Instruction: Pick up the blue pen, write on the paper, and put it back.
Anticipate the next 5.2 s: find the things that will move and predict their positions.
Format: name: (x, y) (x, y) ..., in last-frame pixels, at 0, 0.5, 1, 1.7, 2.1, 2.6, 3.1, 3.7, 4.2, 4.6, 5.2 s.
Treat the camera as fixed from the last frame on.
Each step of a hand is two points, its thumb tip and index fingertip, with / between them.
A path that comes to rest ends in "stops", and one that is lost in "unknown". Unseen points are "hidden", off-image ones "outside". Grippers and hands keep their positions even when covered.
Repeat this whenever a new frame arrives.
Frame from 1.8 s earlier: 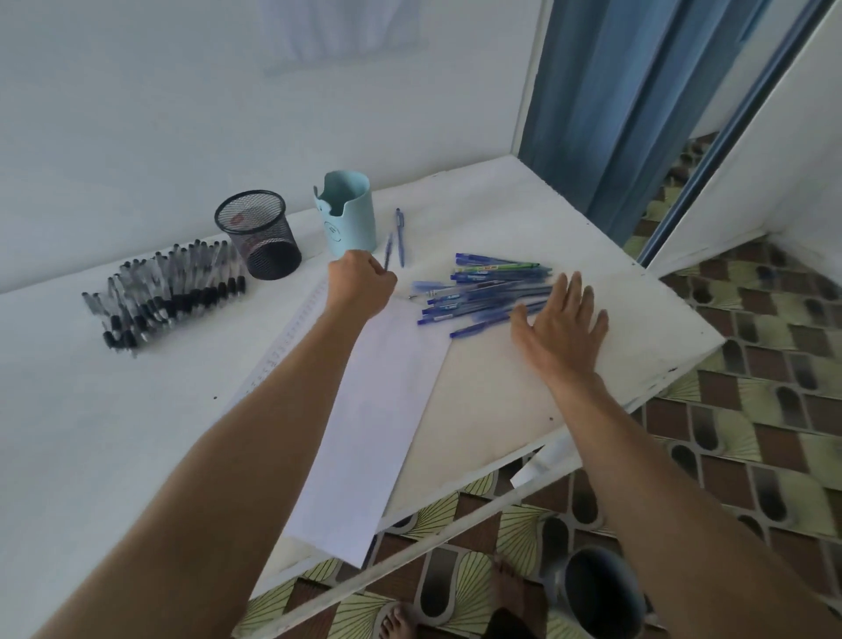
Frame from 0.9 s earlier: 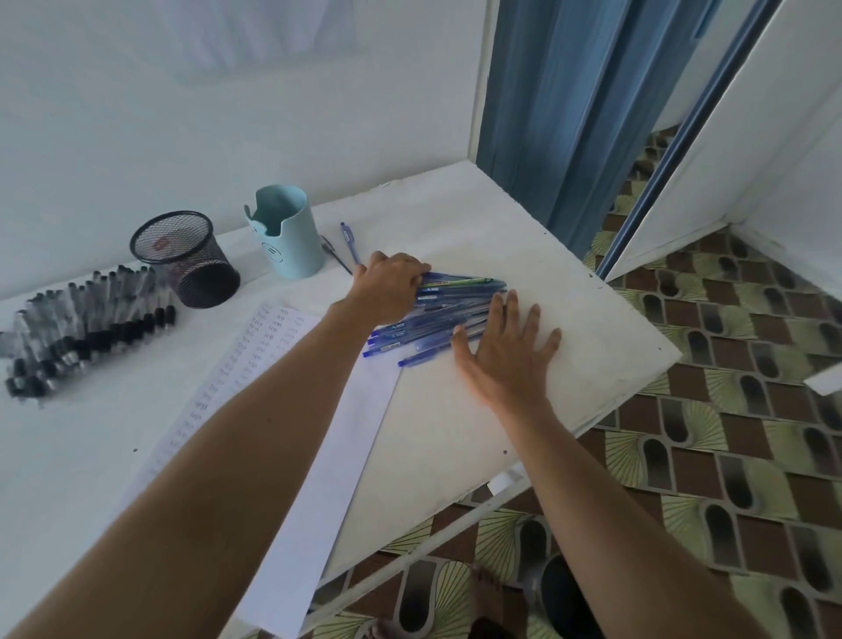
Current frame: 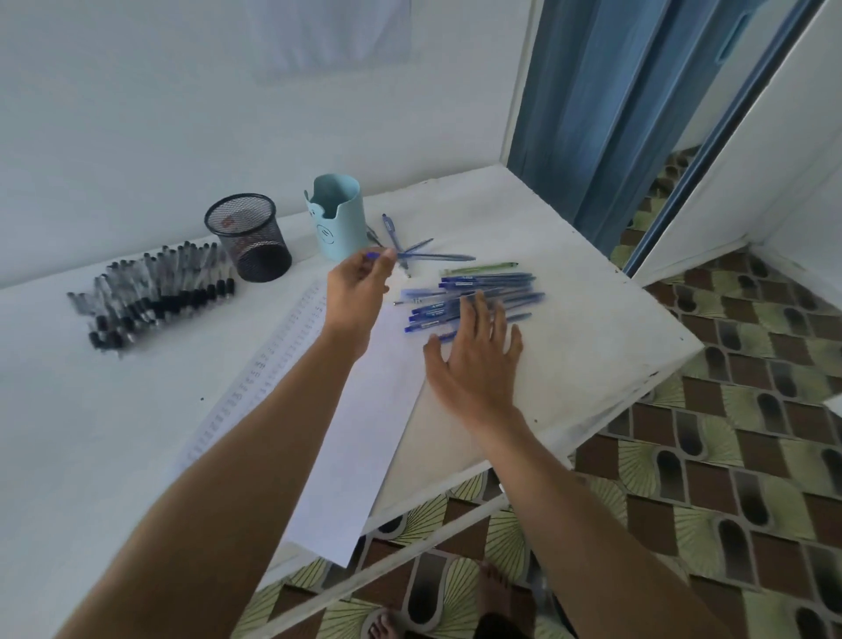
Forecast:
blue ballpoint pen: (421, 257) (275, 335) (201, 369) (178, 413) (184, 413) (191, 413) (198, 413) (222, 399) (236, 389) (287, 365) (418, 238)
blue ballpoint pen: (409, 250) (409, 250) (409, 250) (409, 250) (409, 250) (409, 250) (409, 250) (409, 250) (409, 250) (409, 250) (391, 233)
left hand: (389, 253)/(394, 259) (230, 272)/(265, 320) (208, 331)/(227, 307) (219, 428)/(191, 429) (219, 429)/(191, 428) (223, 431)/(196, 431) (230, 431)/(196, 432) (228, 356)/(245, 364) (253, 352)/(242, 383) (298, 339)/(295, 360) (422, 247)/(418, 255)
right hand: (438, 336)/(470, 296) (366, 383)/(379, 336) (370, 373)/(385, 332) (373, 371)/(389, 331) (375, 371)/(389, 332) (374, 371)/(388, 332) (374, 372)/(388, 332) (374, 371)/(388, 332) (373, 372)/(387, 331) (419, 355)/(422, 325) (439, 326)/(459, 286)

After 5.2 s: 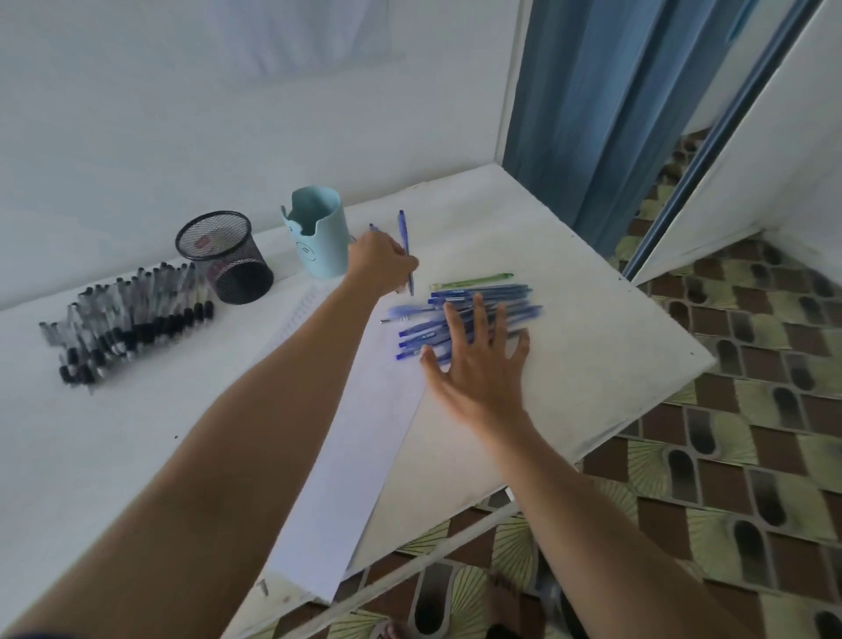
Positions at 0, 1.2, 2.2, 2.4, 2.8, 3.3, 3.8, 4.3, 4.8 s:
blue ballpoint pen: (380, 242) (384, 232) (214, 396) (184, 404) (150, 454) (137, 468) (146, 463) (154, 464) (154, 471)
left hand: (410, 260)/(407, 269) (368, 262)/(358, 266) (158, 332)/(183, 349) (182, 363)/(189, 339) (216, 435)/(204, 452) (181, 484)/(148, 491) (184, 476)/(142, 485) (191, 476)/(150, 486) (192, 481)/(150, 490)
right hand: (429, 348)/(451, 301) (429, 346)/(453, 299) (335, 426)/(349, 370) stops

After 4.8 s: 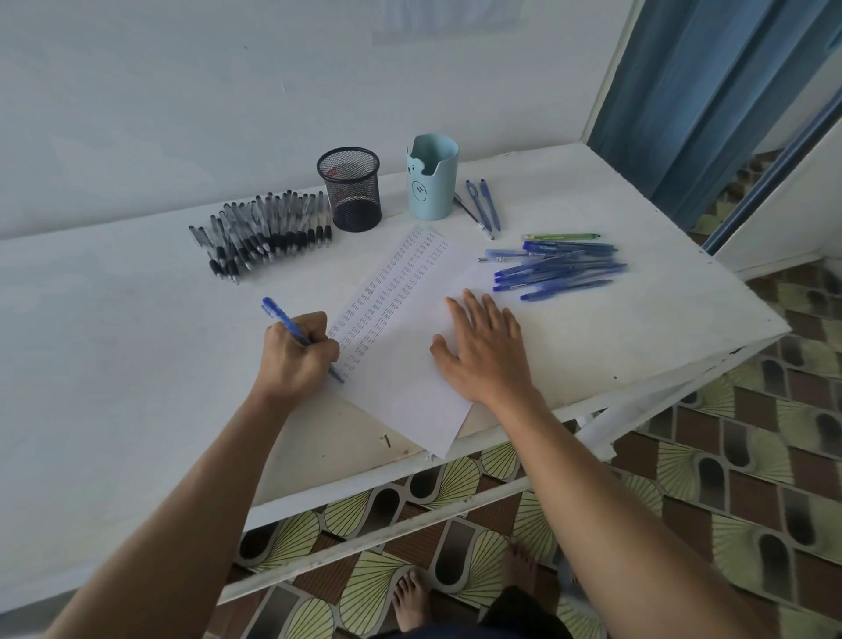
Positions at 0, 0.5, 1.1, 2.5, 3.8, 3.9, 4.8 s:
blue ballpoint pen: (303, 340) (337, 322) (466, 260) (481, 199) stops
green pen: (563, 237) (563, 237) (563, 237) (564, 237) (430, 253) (401, 263) (296, 345)
left hand: (327, 356)/(301, 353) (353, 287)/(356, 305) (476, 233)/(477, 250) (543, 228)/(541, 232) (445, 250)/(431, 244) (420, 260)/(418, 262) (318, 356)/(295, 355)
right hand: (439, 334)/(453, 292) (438, 334)/(454, 293) (552, 284)/(563, 252) (553, 270)/(573, 238) (479, 310)/(482, 280) (458, 319)/(463, 282) (448, 325)/(452, 291)

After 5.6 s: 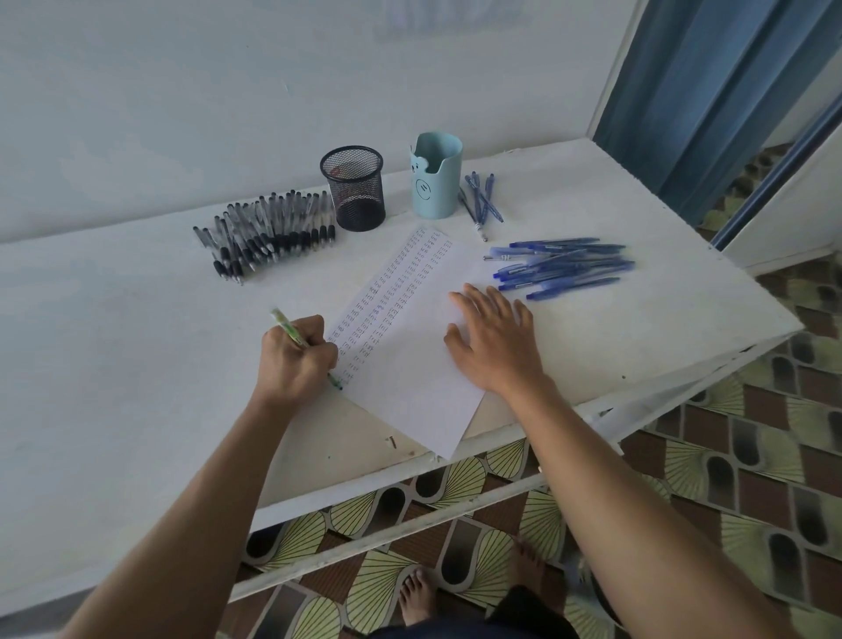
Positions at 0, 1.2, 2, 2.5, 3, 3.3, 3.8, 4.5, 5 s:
green pen: (307, 348) (499, 274) (792, 547) (653, 571) hidden hidden hidden hidden hidden
left hand: (328, 362)/(304, 357) (509, 298)/(495, 312) (799, 559)/(789, 563) (649, 584)/(645, 578) (633, 576)/(633, 576) (691, 553)/(695, 544) outside (508, 282)/(515, 287) (514, 228)/(513, 233)
right hand: (454, 326)/(455, 292) (567, 299)/(564, 273) outside (694, 571)/(703, 558) (666, 581)/(675, 568) (723, 583)/(733, 567) outside (602, 309)/(602, 279) (551, 268)/(568, 241)

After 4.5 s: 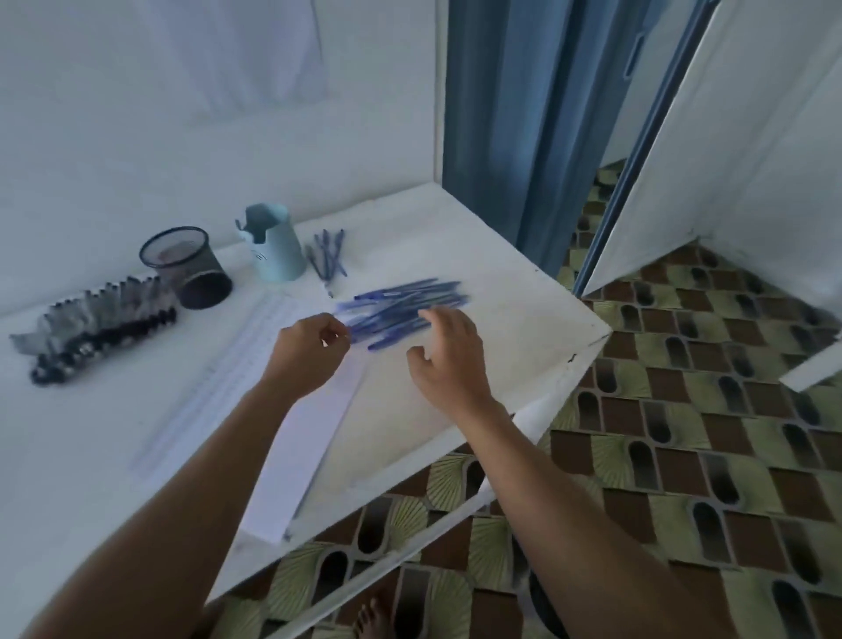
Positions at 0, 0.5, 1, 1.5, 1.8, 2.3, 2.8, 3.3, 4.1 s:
blue ballpoint pen: (396, 289) (396, 289) (387, 279) (293, 268) (235, 321) (219, 335) (208, 314) (245, 286) (267, 273)
left hand: (338, 338)/(346, 341) (347, 283)/(353, 285) (355, 279)/(357, 280) (249, 254)/(256, 258) (207, 281)/(219, 287) (216, 300)/(228, 286) (173, 291)/(227, 309) (291, 282)/(285, 284) (280, 296)/(277, 290)
right hand: (420, 351)/(425, 320) (387, 315)/(402, 286) (396, 319)/(411, 290) (393, 313)/(407, 286) (366, 328)/(381, 302) (335, 352)/(331, 325) (301, 355)/(312, 316) (301, 354)/(323, 319) (305, 357)/(324, 322)

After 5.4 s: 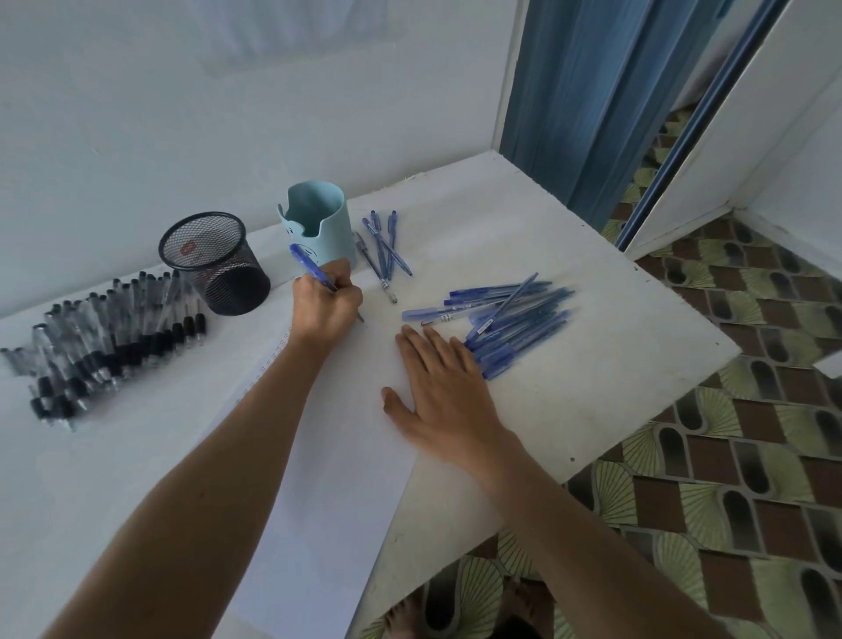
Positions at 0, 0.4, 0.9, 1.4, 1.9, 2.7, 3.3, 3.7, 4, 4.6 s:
blue ballpoint pen: (326, 281) (351, 274) (366, 278) (379, 236) (388, 253) stops
blue ballpoint pen: (497, 289) (497, 289) (497, 289) (497, 289) (497, 291) (398, 257) (287, 326) (266, 317) (270, 288) (306, 297)
left hand: (346, 303)/(341, 300) (352, 252)/(353, 256) (369, 263)/(375, 269) (380, 253)/(365, 228) (460, 282)/(459, 294) (347, 225)/(359, 254) (246, 265)/(269, 281) (252, 253)/(260, 250) (239, 269)/(297, 259) (357, 297)/(335, 300)
right hand: (388, 388)/(403, 334) (404, 390)/(418, 330) (404, 391)/(418, 330) (404, 389)/(423, 332) (408, 388)/(428, 333) (412, 392)/(421, 342) (402, 396)/(405, 345) (390, 405)/(400, 358) (384, 410)/(393, 352) (389, 406)/(391, 344)

